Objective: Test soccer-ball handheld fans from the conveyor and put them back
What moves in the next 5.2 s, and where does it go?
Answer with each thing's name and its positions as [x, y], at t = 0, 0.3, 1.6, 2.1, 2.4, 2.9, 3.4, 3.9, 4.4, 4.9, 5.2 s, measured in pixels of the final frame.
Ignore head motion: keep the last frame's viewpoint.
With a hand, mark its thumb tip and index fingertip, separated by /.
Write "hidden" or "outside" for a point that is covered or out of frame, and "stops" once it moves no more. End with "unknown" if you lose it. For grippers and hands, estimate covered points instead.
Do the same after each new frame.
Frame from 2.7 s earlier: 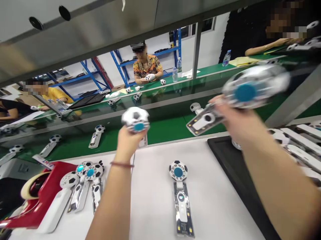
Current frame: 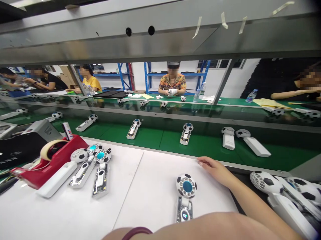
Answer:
soccer-ball handheld fan: [134, 129] [134, 129] [190, 139] [196, 149] [201, 147] [202, 147] [199, 148] [196, 150] [195, 150] [192, 151] [192, 151]
right hand: [201, 162]/[198, 161] [194, 166]/[190, 154] [198, 138]/[192, 139] [196, 138]/[195, 136] [199, 137]/[199, 135] [200, 138]/[199, 135] [202, 137]/[200, 135] [199, 137]/[195, 138] [198, 137]/[195, 137] [192, 141]/[196, 133] [192, 142]/[194, 133]

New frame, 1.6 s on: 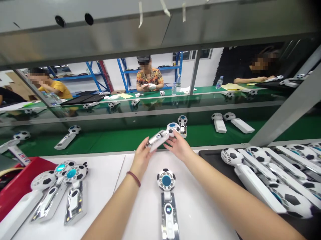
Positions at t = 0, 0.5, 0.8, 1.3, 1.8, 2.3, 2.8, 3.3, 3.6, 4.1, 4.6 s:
soccer-ball handheld fan: [164, 136] [169, 145] [172, 143] [172, 143] [172, 143] [170, 145] [169, 145] [168, 147] stops
left hand: [151, 146]/[149, 140] [164, 155]/[166, 150] [181, 170]/[179, 168] [180, 166]/[177, 173] [171, 161]/[166, 145] [172, 159]/[170, 152] [171, 159]/[169, 149] [170, 157]/[168, 147] [170, 159]/[166, 146] [170, 160]/[167, 146] [171, 163]/[168, 148]
right hand: [172, 132]/[169, 134] [169, 133]/[170, 131] [171, 132]/[173, 130] [172, 133]/[173, 129] [174, 131]/[174, 129] [172, 132]/[171, 132] [170, 132]/[170, 131] [166, 137]/[170, 128] [166, 138]/[168, 128] [166, 138]/[167, 128] [164, 140]/[167, 127]

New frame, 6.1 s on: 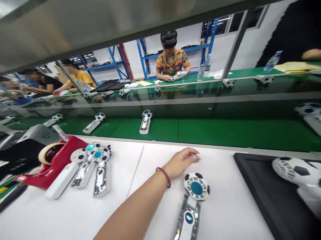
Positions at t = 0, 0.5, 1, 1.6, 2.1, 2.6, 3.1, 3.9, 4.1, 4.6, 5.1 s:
soccer-ball handheld fan: [145, 122] [145, 122] [162, 118] hidden hidden hidden hidden hidden hidden hidden hidden
left hand: [199, 157]/[198, 155] [194, 159]/[200, 158] [162, 128]/[155, 121] [198, 130]/[204, 117] [226, 135]/[212, 119] [226, 136]/[216, 125] [233, 143]/[224, 129] [262, 164]/[244, 144] [255, 152]/[237, 137] [251, 149]/[241, 130] [286, 180]/[269, 159]

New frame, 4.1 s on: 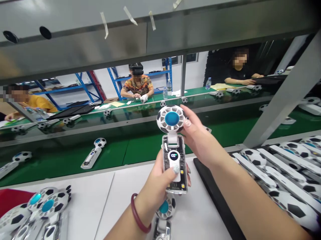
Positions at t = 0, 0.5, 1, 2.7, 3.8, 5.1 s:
soccer-ball handheld fan: [173, 147] [163, 143] [180, 156] hidden hidden hidden
soccer-ball handheld fan: [94, 153] [94, 153] [94, 153] [127, 147] [162, 146] [165, 151]
left hand: [180, 164]/[177, 151] [174, 163]/[174, 147] [192, 182]/[192, 166] [127, 152]/[126, 153] [172, 158]/[169, 145] [176, 170]/[173, 149]
right hand: [183, 118]/[180, 105] [166, 138]/[155, 133] [187, 146]/[165, 144] unknown

